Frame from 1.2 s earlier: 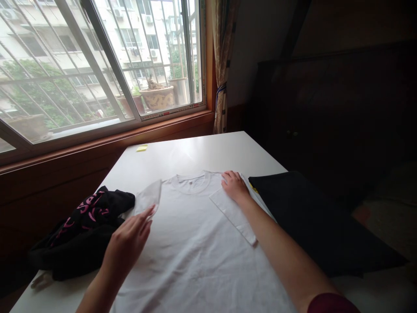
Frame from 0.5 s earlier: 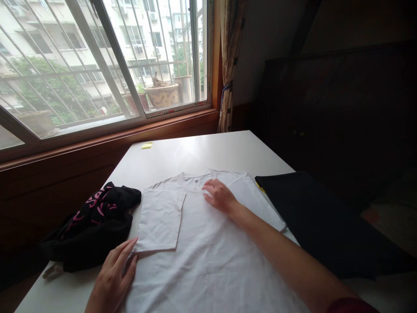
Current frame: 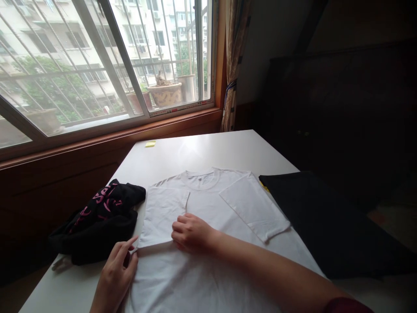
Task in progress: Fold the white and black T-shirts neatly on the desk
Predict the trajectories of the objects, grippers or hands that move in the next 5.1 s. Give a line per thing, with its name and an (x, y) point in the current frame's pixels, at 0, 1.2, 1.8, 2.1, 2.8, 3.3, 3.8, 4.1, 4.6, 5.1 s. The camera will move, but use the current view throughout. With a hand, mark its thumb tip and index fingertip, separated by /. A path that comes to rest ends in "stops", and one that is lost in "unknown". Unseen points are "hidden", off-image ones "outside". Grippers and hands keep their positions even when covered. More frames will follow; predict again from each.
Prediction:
white T-shirt: (212, 248) (212, 242) (213, 239) (210, 243) (210, 246) (208, 239) (205, 231) (205, 226) (204, 220) (205, 217)
left hand: (137, 252)/(139, 236) (138, 258)/(143, 244) (139, 257)/(146, 243) (140, 257)/(146, 245) (168, 215)/(165, 202) (167, 201)/(161, 190) (167, 190)/(162, 181) (168, 185)/(162, 177) (169, 179)/(163, 172) (169, 177)/(164, 170)
right hand: (175, 242)/(180, 240) (146, 214)/(147, 199) (146, 206)/(147, 191) (168, 205)/(168, 190) (248, 211)/(247, 195) (238, 196)/(241, 183) (231, 184)/(235, 174) (229, 179)/(233, 169) (226, 174)/(230, 164) (226, 172)/(230, 163)

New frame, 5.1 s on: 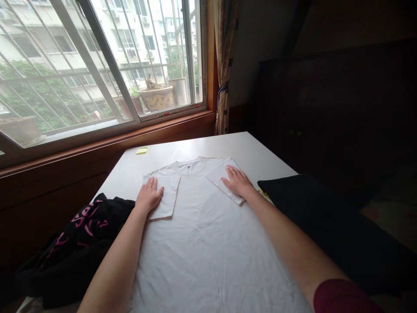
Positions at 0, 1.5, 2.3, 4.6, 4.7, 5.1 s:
left hand: (162, 188)/(157, 180) (169, 199)/(166, 188) (167, 208)/(163, 196) unknown
right hand: (223, 178)/(226, 168) (225, 189)/(225, 178) (224, 186)/(224, 175) (225, 187)/(224, 176) (225, 187)/(224, 176) (229, 187)/(230, 177)

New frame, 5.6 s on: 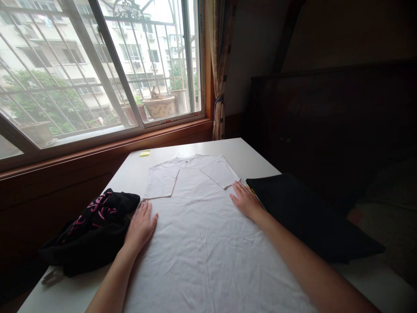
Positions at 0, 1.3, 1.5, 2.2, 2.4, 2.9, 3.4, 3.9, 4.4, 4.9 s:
left hand: (155, 215)/(150, 204) (175, 215)/(172, 202) (189, 208)/(189, 197) (170, 221)/(169, 207) (165, 228)/(164, 212) (155, 242)/(156, 224) (148, 258)/(150, 240) (134, 272)/(138, 256) (160, 263)/(167, 255) (154, 267)/(172, 263)
right hand: (232, 194)/(233, 185) (229, 224)/(225, 206) (200, 211)/(198, 198) (217, 210)/(215, 198) (224, 214)/(220, 201) (236, 221)/(231, 208) (247, 220)/(246, 206) (264, 233)/(257, 214) (245, 229)/(236, 219) (239, 237)/(229, 224)

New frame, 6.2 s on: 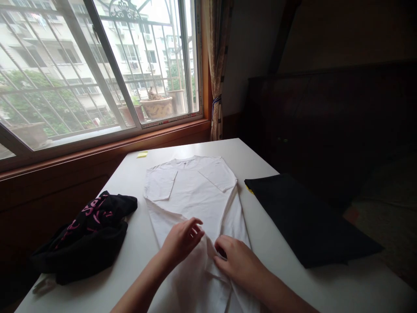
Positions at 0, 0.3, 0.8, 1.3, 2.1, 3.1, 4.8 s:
white T-shirt: (197, 219) (198, 221) (203, 224) (211, 234) (220, 245) (213, 232) (228, 247)
left hand: (200, 234)/(203, 228) (166, 197)/(169, 196) (159, 211)/(159, 216) (160, 243)/(153, 255) (187, 206)/(191, 197) (161, 209)/(158, 200) (160, 210)/(154, 202)
right hand: (218, 257)/(219, 257) (225, 258)/(224, 259) (249, 250)/(249, 252) (288, 238)/(287, 238) (309, 236)/(312, 237) (267, 171)/(265, 170) (388, 290)/(385, 289)

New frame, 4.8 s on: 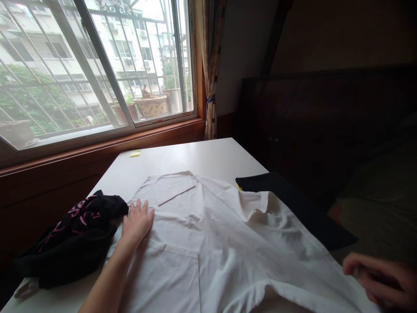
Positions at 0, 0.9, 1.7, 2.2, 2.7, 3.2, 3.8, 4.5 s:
white T-shirt: (218, 243) (218, 232) (215, 225) (213, 224) (212, 221) stops
left hand: (151, 210)/(146, 202) (150, 221)/(149, 209) (162, 191)/(159, 183) unknown
right hand: (357, 276)/(355, 275) (258, 160)/(260, 164) (255, 161)/(257, 164) (251, 159)/(252, 161) (244, 161)/(244, 159) (206, 177)/(207, 170) (229, 165)/(231, 161) (247, 169)/(244, 163)

